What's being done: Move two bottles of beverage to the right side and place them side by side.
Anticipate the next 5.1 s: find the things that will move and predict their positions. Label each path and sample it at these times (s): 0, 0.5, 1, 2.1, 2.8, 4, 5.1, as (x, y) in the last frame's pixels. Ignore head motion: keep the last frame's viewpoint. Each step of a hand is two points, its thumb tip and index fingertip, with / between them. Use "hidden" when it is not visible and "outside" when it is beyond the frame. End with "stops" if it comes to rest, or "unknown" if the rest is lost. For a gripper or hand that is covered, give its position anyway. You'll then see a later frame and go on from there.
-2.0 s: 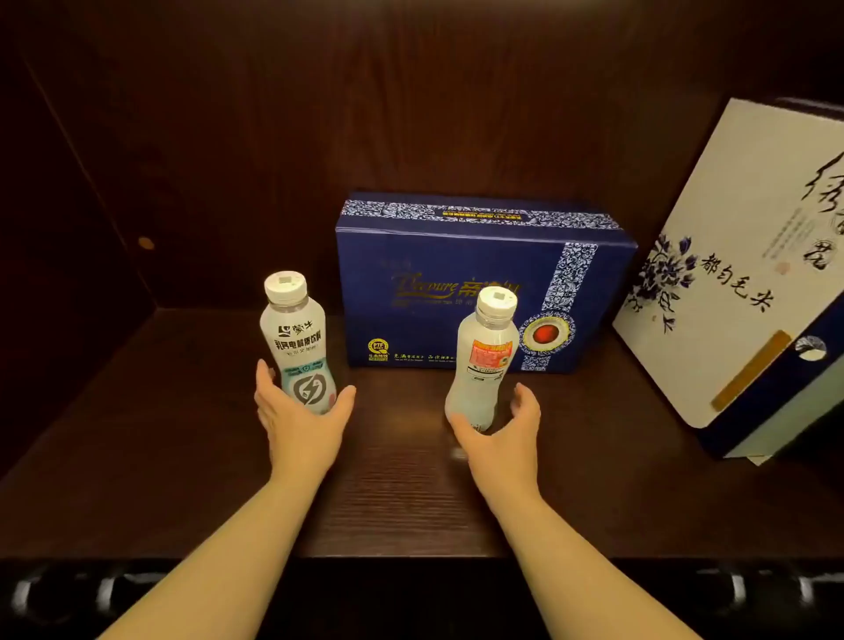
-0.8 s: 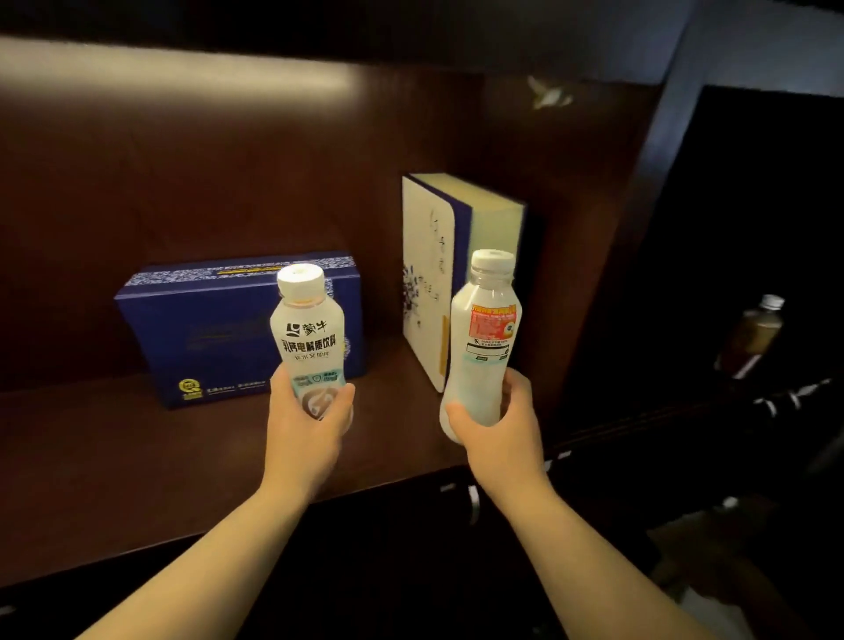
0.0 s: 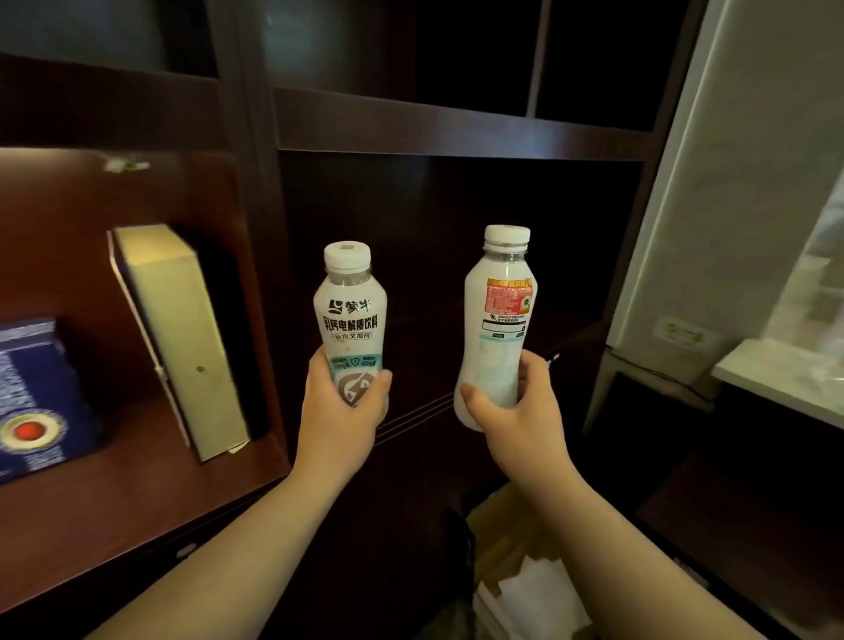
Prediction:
white drink bottle: (352, 326) (386, 281) (399, 310) (411, 349) (410, 350) (411, 350) (426, 350)
white drink bottle: (497, 326) (491, 275) (465, 299) (451, 335) stops
left hand: (386, 373)/(351, 341) (408, 316)/(387, 292) (417, 335)/(395, 317) (430, 366)/(413, 352) (430, 367)/(409, 354) (432, 367)/(411, 355) (447, 380)/(425, 355)
right hand: (462, 387)/(504, 344) (469, 322)/(495, 297) (451, 335)/(466, 315) (441, 371)/(448, 348) (439, 373)/(447, 345) (436, 378)/(446, 351) (448, 383)/(453, 353)

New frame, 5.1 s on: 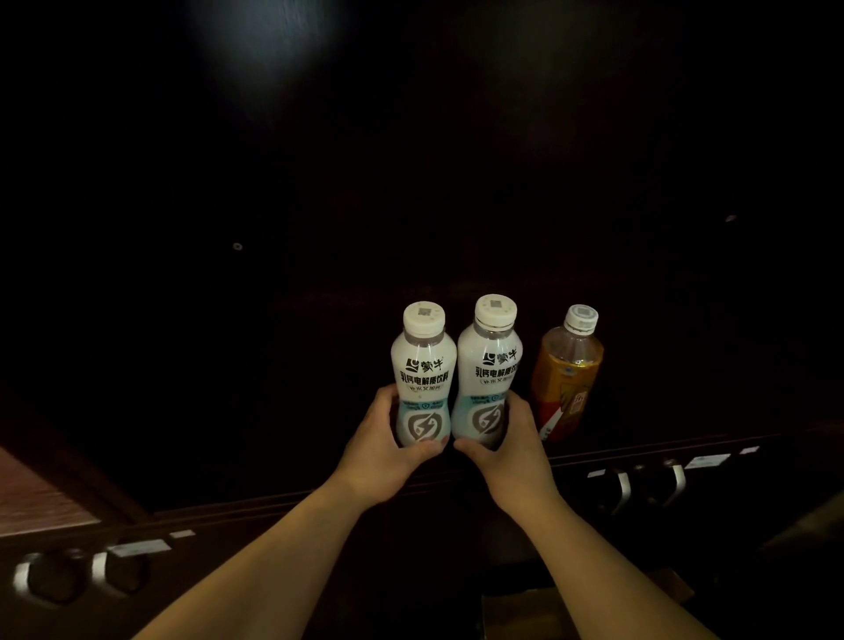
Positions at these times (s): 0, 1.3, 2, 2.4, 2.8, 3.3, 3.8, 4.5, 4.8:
amber tea bottle: (566, 375) (542, 370) (546, 377) (553, 380) (561, 392) (554, 379) (553, 372) stops
left hand: (445, 445)/(414, 386) (450, 442)/(416, 385) (451, 444)/(419, 386) (453, 447)/(421, 390) (457, 467)/(424, 400) (457, 456)/(425, 392) (451, 441)/(417, 386) stops
right hand: (454, 445)/(489, 389) (508, 429)/(559, 376) (511, 436)/(546, 377) (519, 432)/(556, 376) (524, 449)/(562, 392) (519, 436)/(553, 382) (520, 429)/(551, 376) stops

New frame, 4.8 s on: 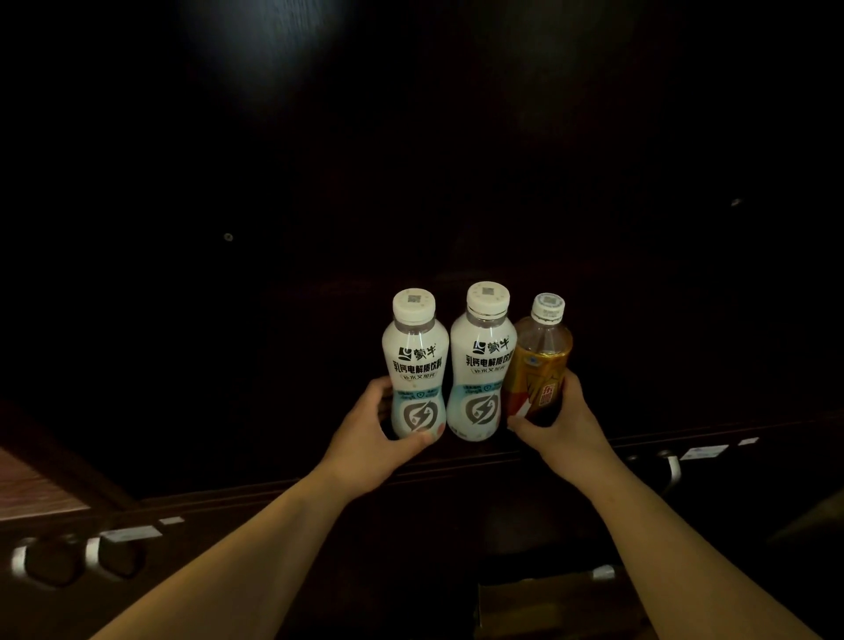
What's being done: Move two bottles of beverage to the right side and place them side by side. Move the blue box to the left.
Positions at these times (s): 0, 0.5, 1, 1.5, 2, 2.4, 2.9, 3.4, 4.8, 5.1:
amber tea bottle: (538, 362) (538, 365) (514, 377) hidden hidden hidden hidden hidden hidden hidden
left hand: (439, 436)/(405, 378) (426, 438)/(390, 377) (202, 466)/(243, 407) outside outside outside outside outside outside outside
right hand: (505, 419)/(542, 363) (507, 433)/(560, 372) (405, 485)/(475, 418) outside outside outside outside outside outside outside

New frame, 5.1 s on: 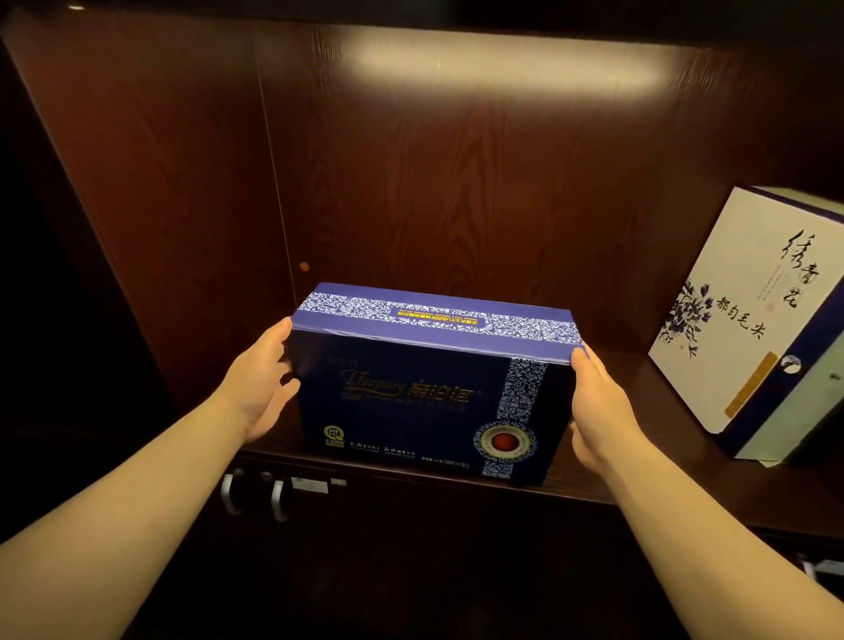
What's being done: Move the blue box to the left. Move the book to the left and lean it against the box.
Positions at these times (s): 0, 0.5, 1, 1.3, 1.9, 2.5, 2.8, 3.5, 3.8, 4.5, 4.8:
white and blue book-shaped box: (752, 321) (752, 321) (752, 321) (752, 321) (752, 321) (753, 326) (759, 333) (736, 349) (721, 364) (692, 365) (699, 363)
left hand: (288, 320)/(301, 316) (283, 318)/(298, 318) (318, 279)/(304, 260) (488, 233)/(482, 223) (733, 192)/(706, 203) (738, 193)/(717, 211) (745, 206)/(721, 201) (680, 245)/(684, 207) (664, 275)/(660, 233) (539, 382)/(551, 295) (551, 378)/(559, 298)
right hand: (571, 353)/(553, 339) (583, 342)/(550, 348) (619, 334)/(611, 328) (749, 328)/(752, 311) (841, 296)/outside (842, 300)/outside outside outside outside (795, 393)/(794, 354) (793, 388)/(792, 351)

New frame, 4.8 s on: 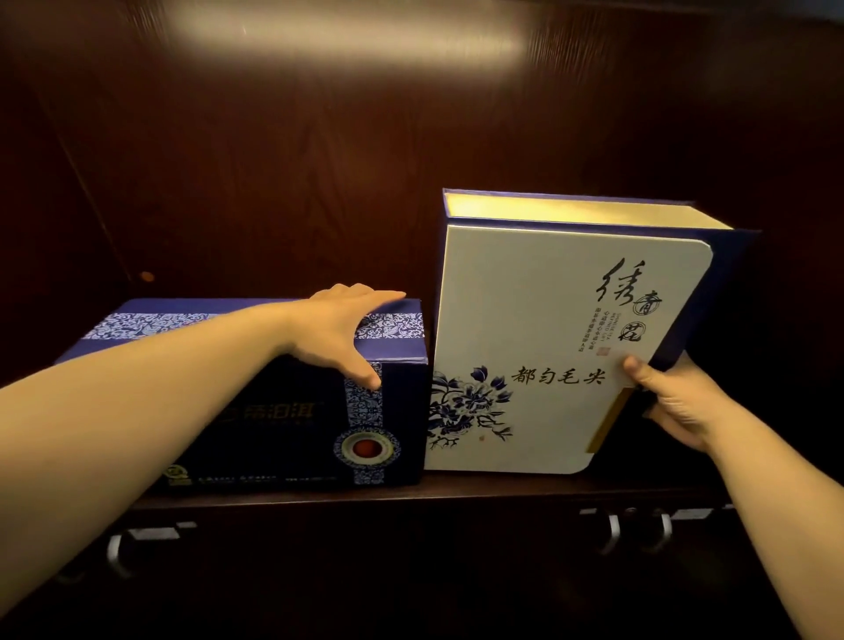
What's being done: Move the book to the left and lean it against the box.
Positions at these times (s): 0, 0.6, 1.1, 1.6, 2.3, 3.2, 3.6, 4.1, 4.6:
blue gift box: (264, 400) (273, 398) (288, 399) (289, 396) (288, 398) (277, 404) (280, 400) stops
left hand: (379, 385)/(401, 291) (373, 387)/(400, 294) (313, 383)/(342, 291) (314, 379)/(343, 290) (163, 317)/(129, 277) (84, 375)/(131, 361) (96, 376)/(139, 363) (97, 378)/(134, 364) (107, 384)/(106, 372)
right hand: (620, 361)/(626, 322) (622, 355)/(619, 325) (630, 385)/(606, 359) (635, 384)/(608, 357) (648, 369)/(630, 352) (621, 383)/(612, 370) (621, 383)/(609, 370) (625, 383)/(612, 370) (610, 388)/(625, 381)

